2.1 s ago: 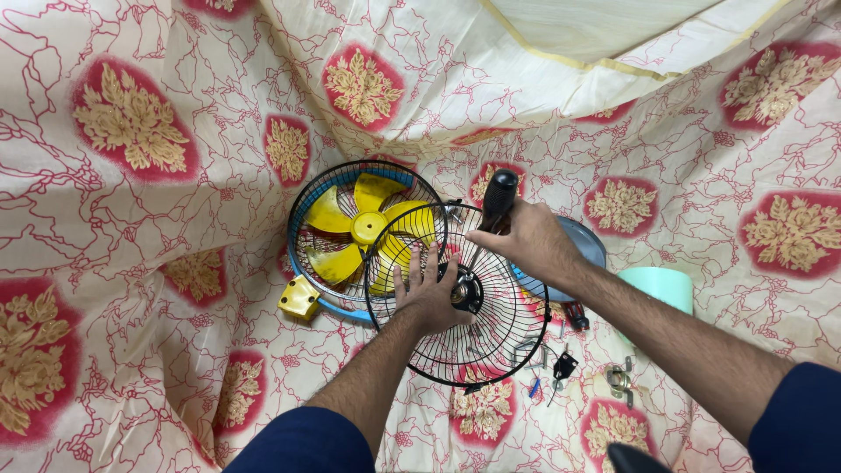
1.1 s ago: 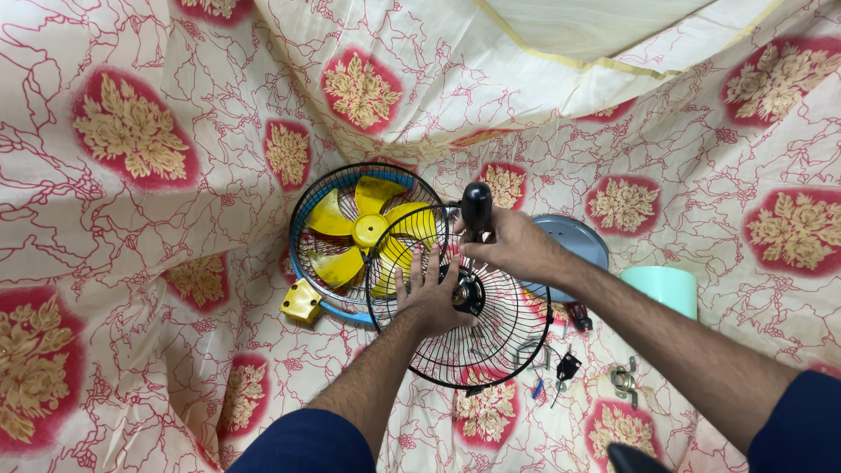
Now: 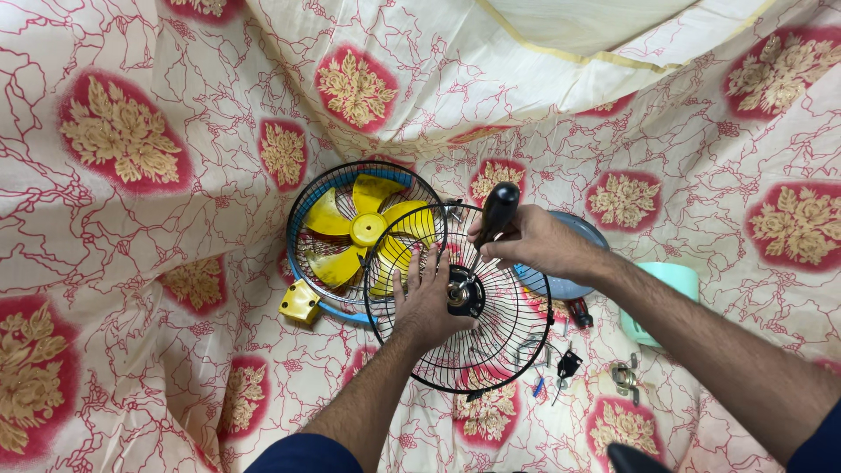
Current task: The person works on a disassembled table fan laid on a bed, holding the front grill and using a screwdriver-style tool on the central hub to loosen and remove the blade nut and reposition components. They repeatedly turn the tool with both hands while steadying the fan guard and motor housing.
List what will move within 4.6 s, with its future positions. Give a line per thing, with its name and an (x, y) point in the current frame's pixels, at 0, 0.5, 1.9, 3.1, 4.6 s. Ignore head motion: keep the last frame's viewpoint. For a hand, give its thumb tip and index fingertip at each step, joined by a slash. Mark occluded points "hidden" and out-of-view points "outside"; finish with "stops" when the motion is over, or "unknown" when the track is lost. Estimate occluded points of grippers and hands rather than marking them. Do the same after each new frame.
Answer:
black-handled screwdriver: (491, 223) (503, 229) (561, 222) (606, 345) (606, 345)
black wire fan grill with hub: (457, 297) (459, 297) (449, 297) (435, 299) (440, 297)
left hand: (474, 332)/(442, 252) (474, 331)/(441, 252) (471, 327)/(426, 256) (444, 334)/(422, 272) (434, 279)/(428, 276)
right hand: (485, 252)/(476, 235) (476, 248)/(503, 250) (513, 236)/(520, 227) (531, 316)/(533, 312) (440, 317)/(453, 315)

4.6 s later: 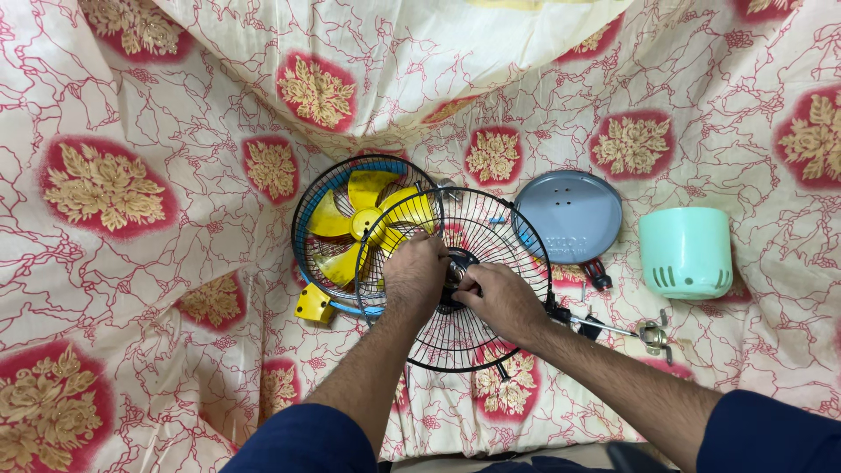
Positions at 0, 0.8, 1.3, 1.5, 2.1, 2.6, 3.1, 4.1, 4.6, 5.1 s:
black-handled screwdriver: (568, 317) (568, 317) (547, 311) (545, 311) (583, 260) (482, 268) (478, 271) (451, 257) (469, 252) (463, 246)
left hand: (446, 262)/(441, 260) (447, 263)/(441, 256) (467, 306)/(451, 294) (467, 307)/(455, 293) (471, 311)/(458, 297) (475, 311)/(450, 269) (476, 315)/(454, 271) (480, 306)/(459, 255) stops
right hand: (457, 299)/(470, 295) (463, 280)/(468, 278) (549, 312)/(552, 287) (546, 321)/(554, 302) (585, 265)/(593, 260) (513, 263)/(510, 250) (509, 278)/(503, 260) (485, 278)/(487, 256) (484, 275)/(507, 270) (492, 272)/(505, 258)

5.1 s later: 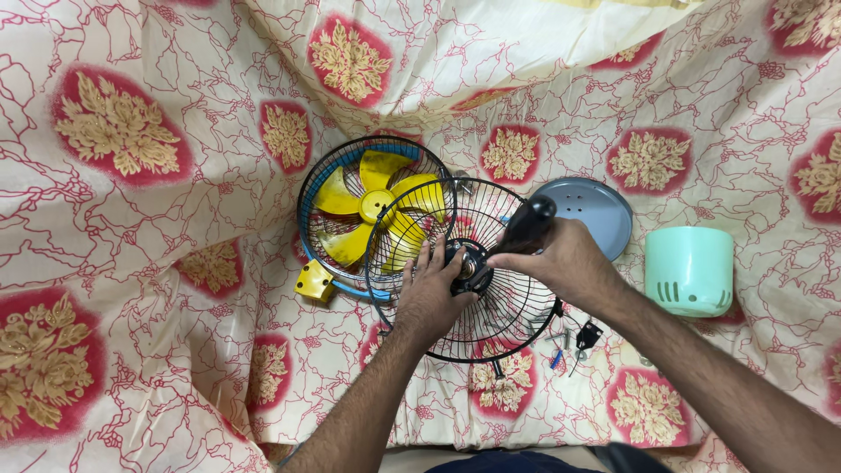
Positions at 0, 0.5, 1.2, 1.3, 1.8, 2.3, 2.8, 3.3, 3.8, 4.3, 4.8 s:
left hand: (477, 298)/(461, 246) (475, 301)/(462, 247) (474, 311)/(462, 248) (472, 313)/(461, 249) (479, 313)/(460, 247) (477, 313)/(464, 247) (478, 313)/(463, 247) (476, 313)/(462, 245) stops
right hand: (498, 268)/(511, 256) (504, 260)/(495, 239) (490, 259)/(496, 242) (489, 261)/(495, 243) (495, 260)/(489, 239) (490, 259)/(499, 249) (499, 261)/(515, 254) (497, 257)/(502, 240) (497, 266)/(519, 260) (498, 260)/(521, 256) (500, 263)/(500, 245)

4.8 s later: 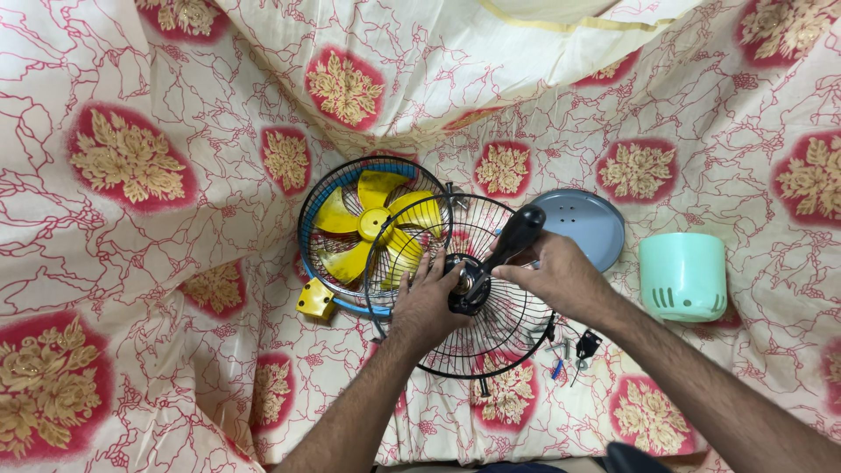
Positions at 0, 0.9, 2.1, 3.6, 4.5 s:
black-handled screwdriver: (510, 242) (507, 253) (515, 278) stops
left hand: (472, 329)/(460, 261) (468, 323)/(450, 297) (465, 323)/(450, 281) stops
right hand: (498, 275)/(497, 258) (486, 285)/(503, 270) (481, 301)/(492, 282) (486, 311)/(481, 289) (479, 309)/(484, 285)

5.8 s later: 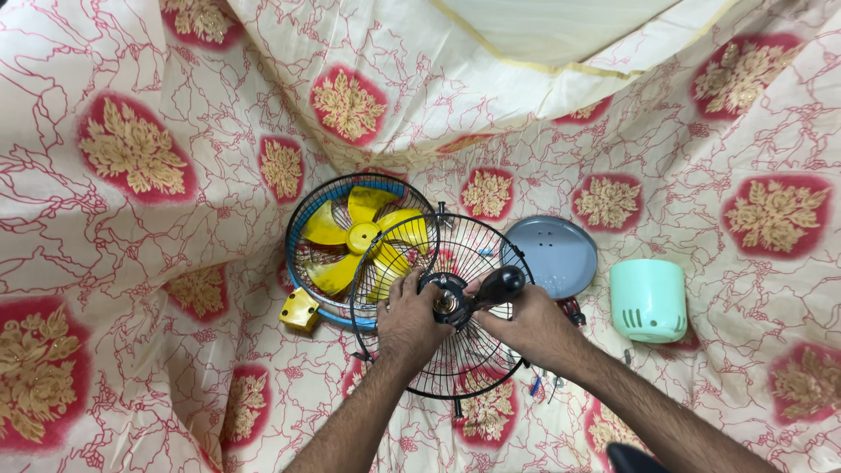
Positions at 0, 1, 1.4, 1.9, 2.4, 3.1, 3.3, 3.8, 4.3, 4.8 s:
right hand: (475, 317)/(473, 296) (477, 311)/(494, 300) (475, 311)/(473, 294) (478, 321)/(481, 300) (477, 317)/(492, 307) (468, 311)/(485, 297) (474, 316)/(473, 295) (480, 318)/(476, 297) (467, 322)/(484, 307) (469, 326)/(458, 305)

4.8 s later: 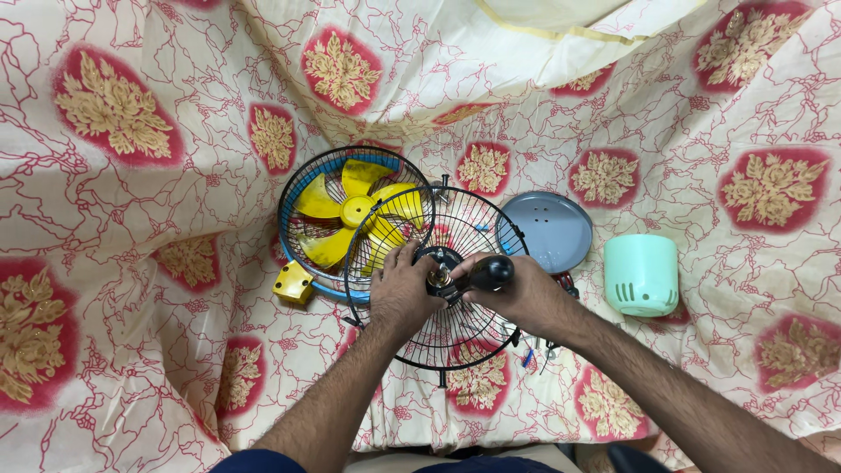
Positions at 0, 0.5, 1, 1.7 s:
black-handled screwdriver: (481, 277) (478, 270) (484, 260) (494, 263)
right hand: (463, 300)/(453, 279) (454, 294)/(458, 275) (469, 285)/(461, 261) (474, 291)/(470, 263)

